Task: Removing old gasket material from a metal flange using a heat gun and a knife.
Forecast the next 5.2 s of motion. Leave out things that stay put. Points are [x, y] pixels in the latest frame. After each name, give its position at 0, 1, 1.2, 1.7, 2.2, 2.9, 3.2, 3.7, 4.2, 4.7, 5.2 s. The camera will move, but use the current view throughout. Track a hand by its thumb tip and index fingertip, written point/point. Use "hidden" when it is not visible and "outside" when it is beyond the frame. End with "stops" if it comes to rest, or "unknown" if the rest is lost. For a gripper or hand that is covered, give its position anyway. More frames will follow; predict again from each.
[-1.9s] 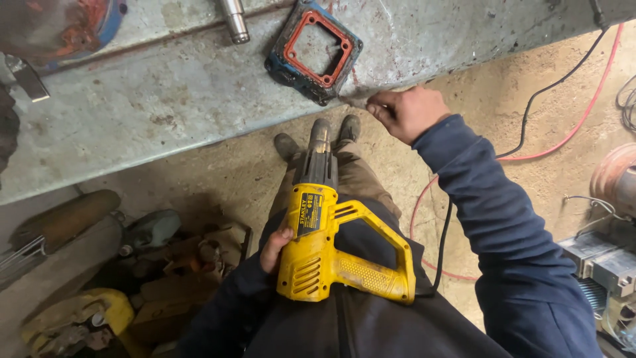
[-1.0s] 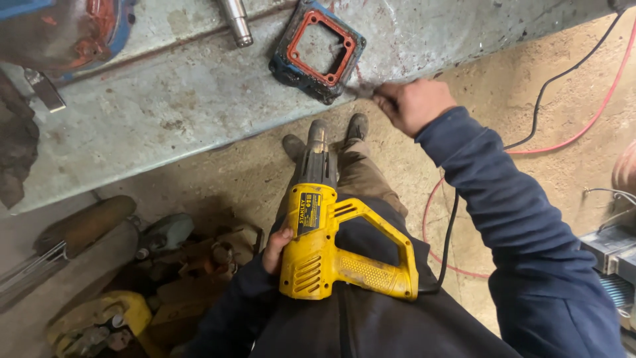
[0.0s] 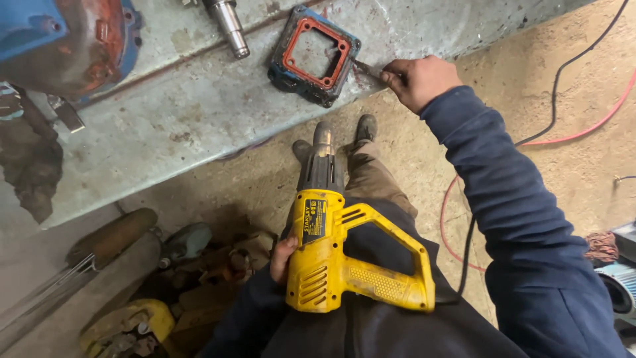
yellow Stanley heat gun: [322, 247] [321, 247] [322, 243] [386, 237] [442, 238] [391, 243] [360, 249] [334, 254] stops
small metal knife: [378, 74] [400, 103] [474, 78] [471, 81] [536, 46] [522, 67] [419, 118] [373, 95] [352, 114] [350, 137] [343, 112]
left hand: [296, 239]/[321, 227] [293, 242]/[315, 230] [292, 238]/[314, 231] [361, 232]/[377, 230] [422, 237]/[431, 225] [365, 249]/[376, 232] [342, 249]/[348, 213] [311, 247]/[330, 224] [306, 246]/[325, 218] [304, 246]/[324, 222] [308, 249]/[322, 220]
right hand: [385, 76]/[388, 72] [394, 106]/[395, 101] [472, 89]/[463, 84] [470, 90]/[459, 97] [539, 55]/[515, 59] [525, 78]/[497, 86] [427, 129]/[426, 123] [376, 101]/[382, 102] [359, 122]/[369, 121] [357, 132]/[356, 125] [344, 120]/[340, 123]

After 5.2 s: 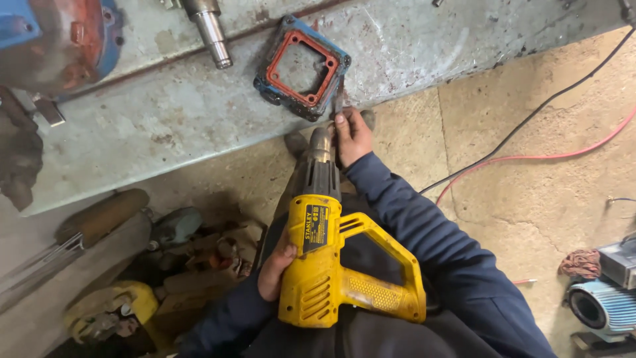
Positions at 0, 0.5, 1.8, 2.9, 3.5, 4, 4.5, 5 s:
small metal knife: [338, 107] [350, 97] [347, 112] [333, 121] [340, 115] [355, 97] [334, 121] [346, 107]
left hand: [293, 247]/[310, 218] [297, 250]/[308, 213] [301, 248]/[314, 209] [305, 250]/[320, 210] [306, 250]/[319, 212] [307, 251]/[321, 213] [298, 250]/[313, 211] [297, 250]/[309, 215]
right hand: [338, 116]/[335, 118] [349, 109]/[347, 107] [359, 118]/[363, 115] [347, 128]/[349, 124] [350, 126]/[353, 117] [363, 102]/[365, 98] [347, 127]/[351, 122] [351, 117]/[354, 112]

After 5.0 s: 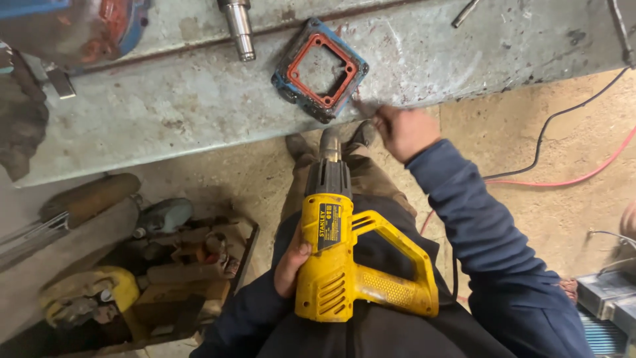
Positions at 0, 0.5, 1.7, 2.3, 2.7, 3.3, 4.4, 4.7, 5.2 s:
yellow Stanley heat gun: [330, 251] [325, 248] [308, 251] [295, 254] [298, 255] [300, 256] [295, 252] [296, 252] [302, 251]
small metal knife: [371, 109] [378, 101] [338, 136] [360, 117] [364, 115] [360, 115] [356, 117] [350, 144] [453, 108]
left hand: [311, 245]/[323, 212] [303, 241]/[319, 218] [283, 251]/[298, 214] [269, 253]/[281, 209] [273, 257]/[286, 208] [276, 258]/[286, 208] [269, 256]/[282, 205] [271, 254]/[287, 207] [281, 249]/[293, 212]
right hand: [374, 120]/[377, 115] [382, 105]/[390, 107] [351, 147]/[351, 138] [366, 127]/[368, 115] [373, 127]/[373, 117] [366, 128]/[366, 115] [362, 134]/[361, 122] [357, 155]/[353, 157] [456, 109]/[445, 111]

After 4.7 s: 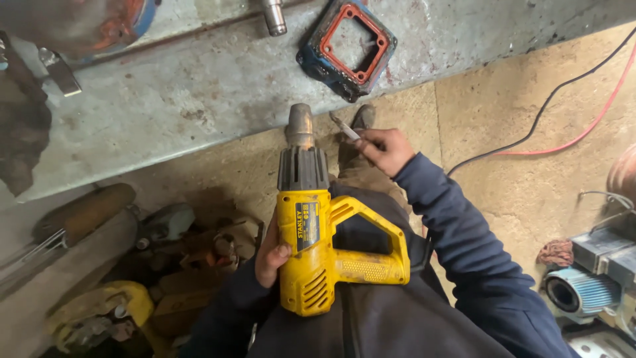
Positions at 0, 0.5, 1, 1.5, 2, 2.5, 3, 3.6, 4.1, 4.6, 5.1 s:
yellow Stanley heat gun: [311, 245] [316, 243] [347, 244] [339, 246] [324, 239] [316, 254] [313, 252] [315, 250] [327, 240] [340, 236] [336, 231]
small metal knife: [352, 133] [447, 89] [412, 121] [382, 132] [354, 117] [349, 118] [325, 132] [422, 93] [400, 129] [371, 105] [357, 113]
left hand: [288, 249]/[296, 201] [296, 244]/[301, 206] [331, 247]/[332, 215] [319, 247]/[334, 217] [302, 239]/[317, 213] [291, 260]/[302, 216] [289, 258]/[294, 217] [296, 254]/[304, 213] [307, 242]/[319, 217] [319, 234]/[334, 213] [316, 229]/[333, 210]
right hand: [360, 144]/[356, 146] [451, 90]/[440, 94] [415, 125]/[412, 127] [388, 145]/[388, 137] [369, 138]/[360, 111] [359, 132]/[354, 115] [338, 142]/[328, 131] [421, 102]/[414, 106] [399, 141]/[394, 135] [377, 117]/[375, 102] [371, 132]/[364, 112]

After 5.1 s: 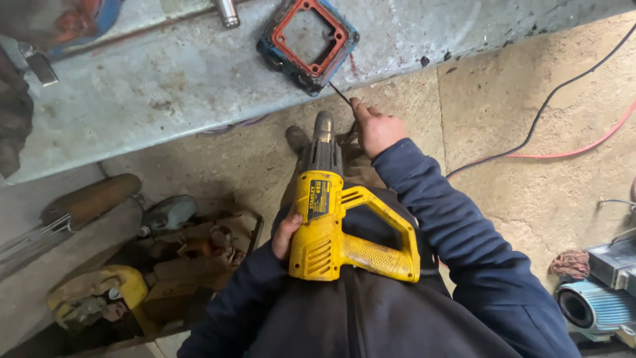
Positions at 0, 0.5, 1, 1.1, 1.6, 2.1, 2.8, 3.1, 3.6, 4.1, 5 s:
yellow Stanley heat gun: [321, 220] [316, 219] [313, 220] [313, 219] [313, 220] [311, 221] [311, 221] [309, 222] [301, 227] [297, 238] [300, 243]
small metal knife: [348, 101] [339, 107] [357, 101] [352, 102] [345, 112] [333, 114] [350, 107] [337, 110] [348, 109] [339, 101] [322, 105]
left hand: [300, 216]/[320, 199] [294, 214]/[314, 200] [291, 216]/[313, 200] [291, 215]/[313, 200] [292, 215]/[311, 200] [290, 218]/[310, 201] [290, 217]/[308, 201] [287, 219]/[304, 202] [279, 226]/[295, 201] [269, 243]/[281, 190] [274, 253]/[278, 213]
right hand: [362, 122]/[355, 100] [359, 127]/[347, 104] [362, 113]/[361, 99] [358, 117]/[357, 99] [353, 125]/[350, 112] [339, 124]/[338, 115] [352, 120]/[353, 108] [347, 123]/[346, 112] [355, 125]/[352, 92] [352, 123]/[343, 92] [320, 110]/[319, 103]

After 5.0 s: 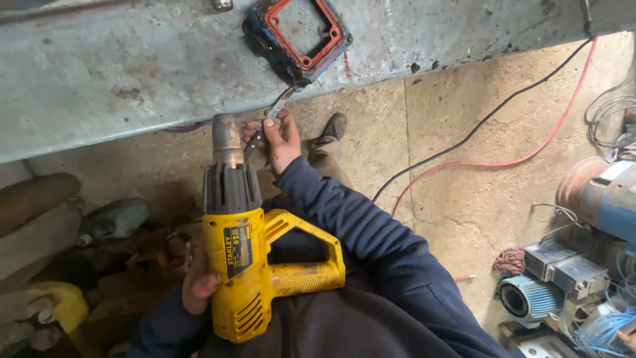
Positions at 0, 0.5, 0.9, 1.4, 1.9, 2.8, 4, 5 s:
yellow Stanley heat gun: [244, 265] [247, 265] [240, 267] [247, 258] [236, 267] [233, 270] [229, 268] [224, 270]
small metal knife: [271, 115] [284, 115] [289, 128] [302, 138] [289, 126] [298, 119] [300, 103] [303, 108]
left hand: [214, 278]/[223, 230] [221, 275]/[224, 228] [214, 278]/[220, 229] [219, 260]/[231, 227] [206, 275]/[223, 220] [200, 279]/[217, 220] [196, 277]/[216, 225] [190, 281]/[215, 225]
right hand: [269, 121]/[269, 113] [278, 122]/[277, 116] [287, 134]/[285, 126] [309, 144]/[312, 136] [293, 139]/[290, 142] [301, 131]/[299, 134] [305, 111]/[311, 108] [310, 114]/[318, 115]

